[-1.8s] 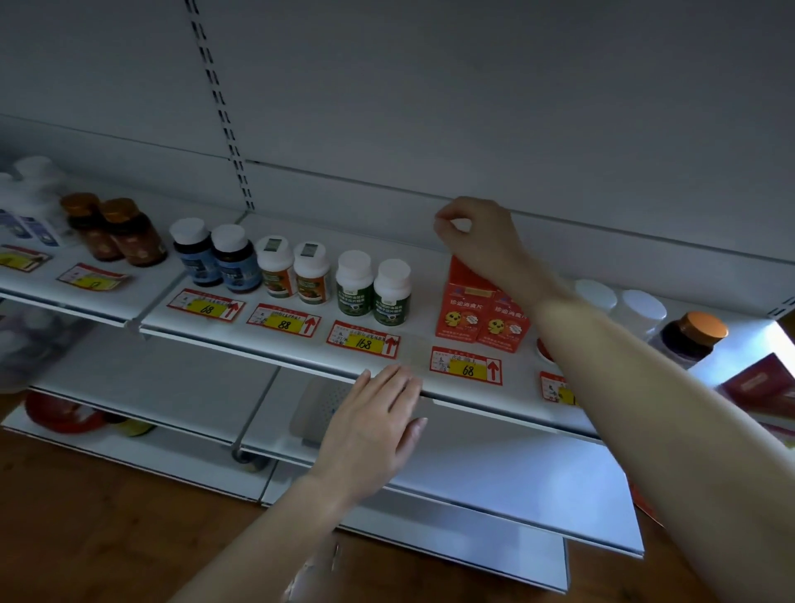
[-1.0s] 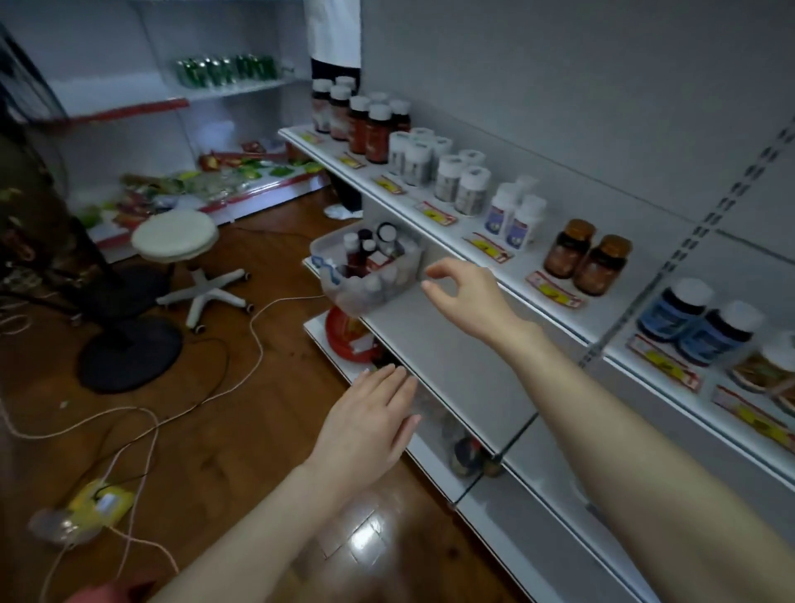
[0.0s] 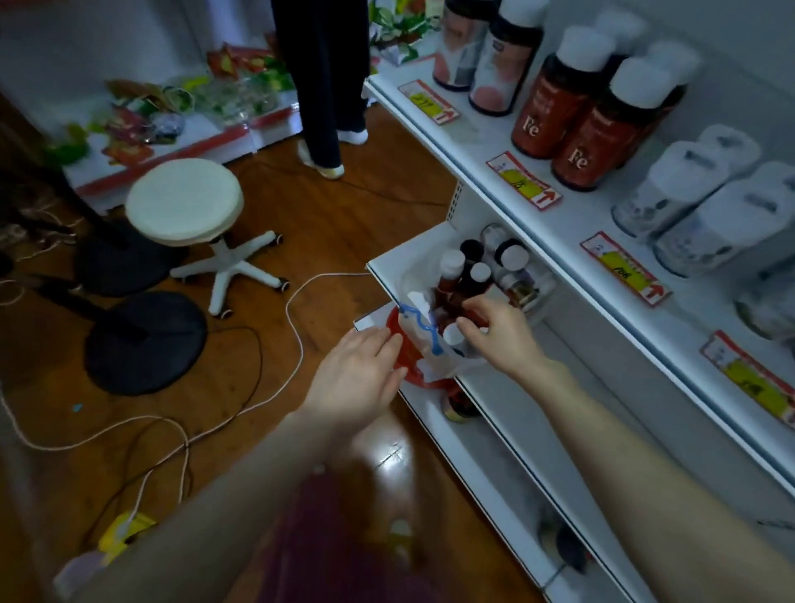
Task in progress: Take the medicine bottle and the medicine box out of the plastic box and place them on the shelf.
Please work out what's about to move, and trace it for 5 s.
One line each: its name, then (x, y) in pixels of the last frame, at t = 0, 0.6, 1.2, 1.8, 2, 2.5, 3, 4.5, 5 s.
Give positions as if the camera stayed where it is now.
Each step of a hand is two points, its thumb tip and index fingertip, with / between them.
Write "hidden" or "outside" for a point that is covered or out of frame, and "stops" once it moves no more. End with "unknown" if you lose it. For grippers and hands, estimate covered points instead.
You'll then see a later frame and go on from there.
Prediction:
white bottle with red label: (448, 271) (448, 271) (447, 267) (475, 300) (479, 318) (482, 325) (480, 321) outside hidden
large dark bottle with pink label and white cap: (503, 246) (503, 246) (503, 246) (503, 246) (503, 246) (506, 244) (511, 247) outside hidden
left hand: (397, 371)/(388, 343) (408, 292)/(406, 279) (408, 294)/(405, 281) (436, 287)/(440, 264) (475, 273)/(481, 242) (506, 273)/(522, 234) (507, 267)/(514, 232) outside unknown
right hand: (459, 318)/(462, 303) (455, 283)/(467, 274) (440, 264)/(460, 251) (474, 296)/(496, 286) (476, 315)/(503, 305) (478, 320)/(506, 310) (474, 319)/(501, 308) outside unknown

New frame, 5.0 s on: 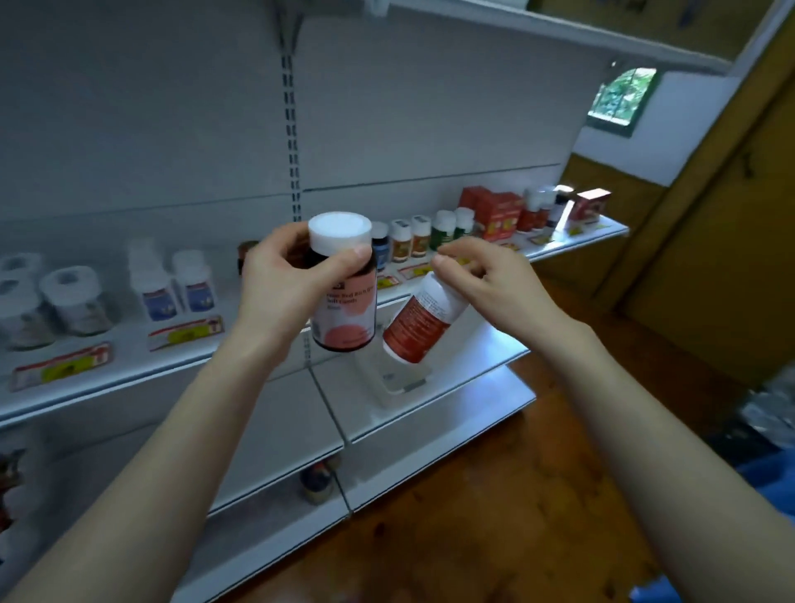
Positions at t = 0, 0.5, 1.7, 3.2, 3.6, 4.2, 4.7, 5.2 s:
white bottle with red label: (424, 317) (581, 257) (601, 167) (524, 190) (523, 184) hidden hidden hidden
large dark bottle with pink label and white cap: (342, 283) (508, 218) (566, 188) (548, 181) (548, 176) (497, 175) (392, 270) (31, 425)
left hand: (365, 247)/(343, 227) (521, 200)/(510, 186) (563, 170)/(561, 164) (556, 164)/(533, 160) (558, 155)/(530, 157) (515, 164)/(495, 168) (431, 275)/(392, 242) (161, 487)/outside
right hand: (431, 256)/(430, 249) (603, 226)/(602, 227) (609, 157)/(602, 162) (511, 188)/(503, 179) (512, 160)/(505, 156) (511, 167)/(498, 161) (406, 219)/(362, 199) outside

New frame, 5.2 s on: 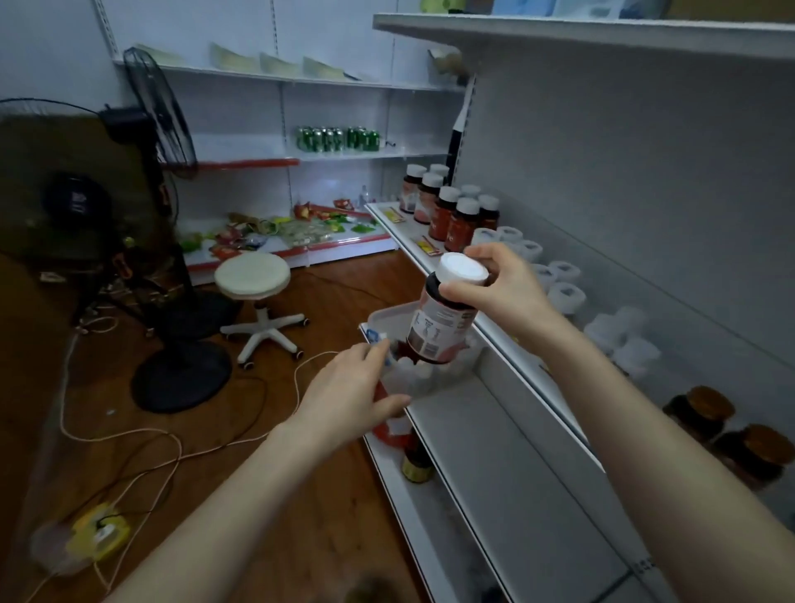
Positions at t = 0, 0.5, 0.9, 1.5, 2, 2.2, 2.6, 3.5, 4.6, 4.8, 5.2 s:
large dark bottle with pink label and white cap: (445, 308) (395, 187) (399, 154) (447, 136) (453, 167) (450, 175) (451, 181) stops
left hand: (419, 387)/(399, 319) (377, 243)/(370, 207) (376, 218)/(382, 191) (374, 232)/(386, 210) (382, 232)/(391, 213) (382, 233)/(391, 214) (383, 234)/(391, 215) (355, 250)/(370, 245) (381, 322)/(390, 311) (378, 317)/(390, 312) (378, 323)/(384, 319)
right hand: (439, 281)/(459, 246) (388, 169)/(404, 153) (401, 139)/(413, 127) (448, 120)/(468, 111) (449, 155)/(465, 148) (443, 172)/(455, 169) (440, 175)/(462, 174) (439, 186)/(455, 186) (415, 333)/(435, 332) (421, 340)/(441, 337) (414, 348)/(437, 341)

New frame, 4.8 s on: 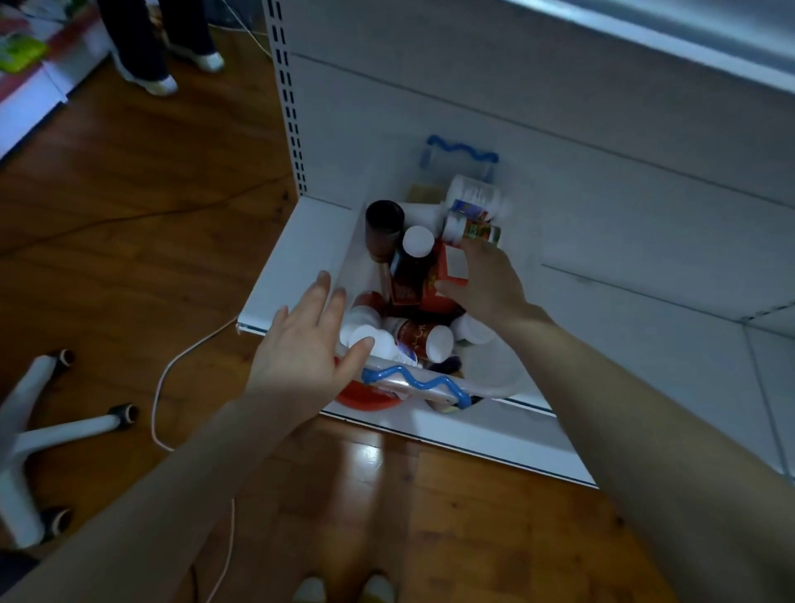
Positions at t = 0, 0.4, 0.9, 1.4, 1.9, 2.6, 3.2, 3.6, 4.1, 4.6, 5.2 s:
red medicine box with yellow chick: (446, 276) (444, 291) (498, 316) (490, 331) (503, 332) hidden hidden hidden hidden hidden hidden
dark bottle with blue label and white cap: (414, 255) (414, 255) (414, 255) (410, 248) (427, 242) hidden hidden hidden hidden hidden hidden
left hand: (375, 334)/(343, 282) (368, 339)/(337, 302) (421, 273)/(400, 224) (421, 264)/(413, 213) (451, 258)/(421, 210) unknown
right hand: (435, 280)/(454, 244) (432, 303)/(450, 255) (477, 335)/(507, 274) (465, 342)/(491, 284) (479, 350)/(522, 283) unknown

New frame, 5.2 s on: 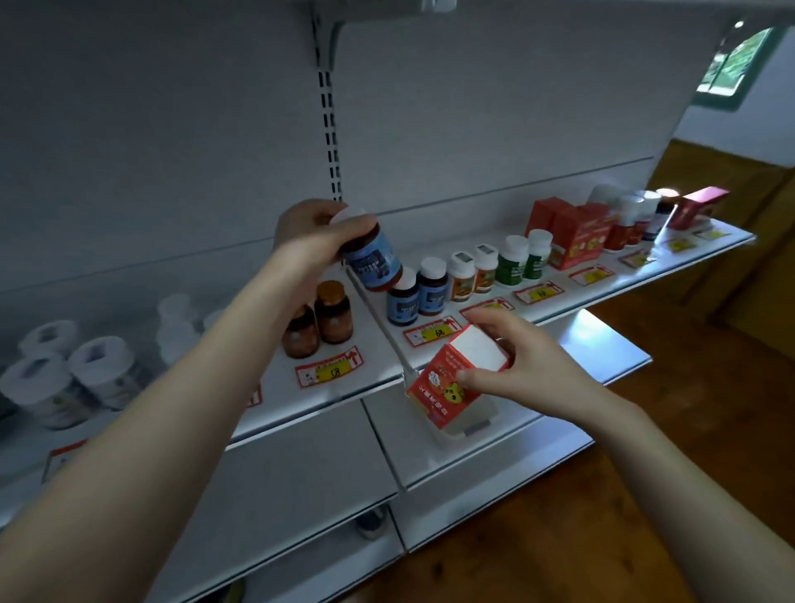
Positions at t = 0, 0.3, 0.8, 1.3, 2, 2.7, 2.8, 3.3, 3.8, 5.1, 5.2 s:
red medicine box with yellow chick: (457, 375) (458, 347) (463, 338) (463, 338) (521, 289) (719, 256) (741, 246) (722, 209) (671, 163) (582, 197) (582, 197)
dark bottle with blue label and white cap: (366, 251) (370, 230) (381, 262) (387, 275) (387, 267) stops
left hand: (375, 211)/(354, 205) (379, 200)/(361, 195) (394, 238)/(382, 226) (405, 255)/(390, 247) (476, 238)/(479, 252) (680, 240)/(667, 228) (710, 225)/(674, 221) (710, 246)/(686, 197) (651, 242)/(621, 227) (639, 296)/(602, 289) (639, 296)/(604, 282)
right hand: (453, 368)/(458, 310) (451, 344)/(457, 290) (456, 346)/(460, 298) (455, 347)/(462, 304) (546, 261)/(542, 245) (738, 260)/(711, 252) (762, 252)/(732, 242) (740, 181)/(712, 173) (668, 150)/(662, 140) (583, 209)/(570, 207) (583, 209)/(570, 208)

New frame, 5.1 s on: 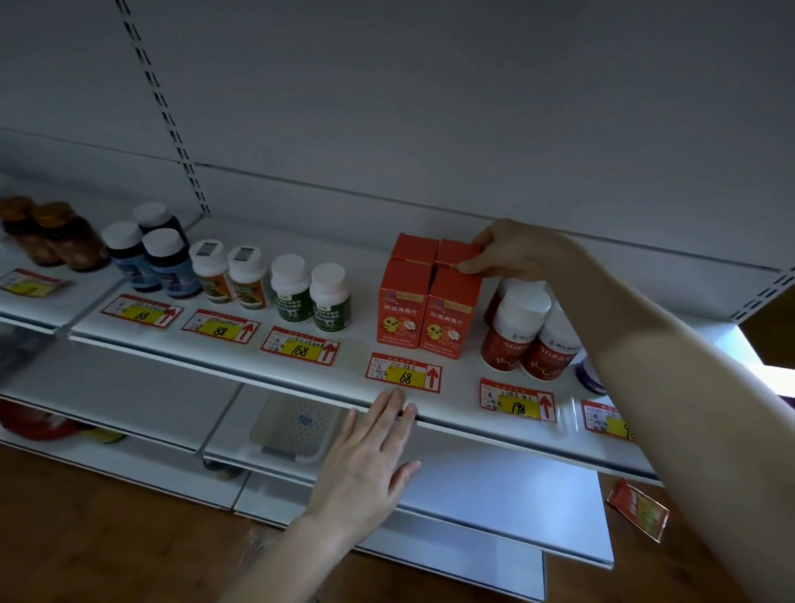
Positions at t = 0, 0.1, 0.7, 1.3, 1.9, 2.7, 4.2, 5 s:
left hand: (417, 445)/(404, 401) (417, 445)/(406, 393) (410, 426)/(396, 398) outside outside outside outside outside
right hand: (456, 275)/(459, 267) (455, 275)/(459, 269) (431, 234)/(433, 205) outside outside outside outside outside

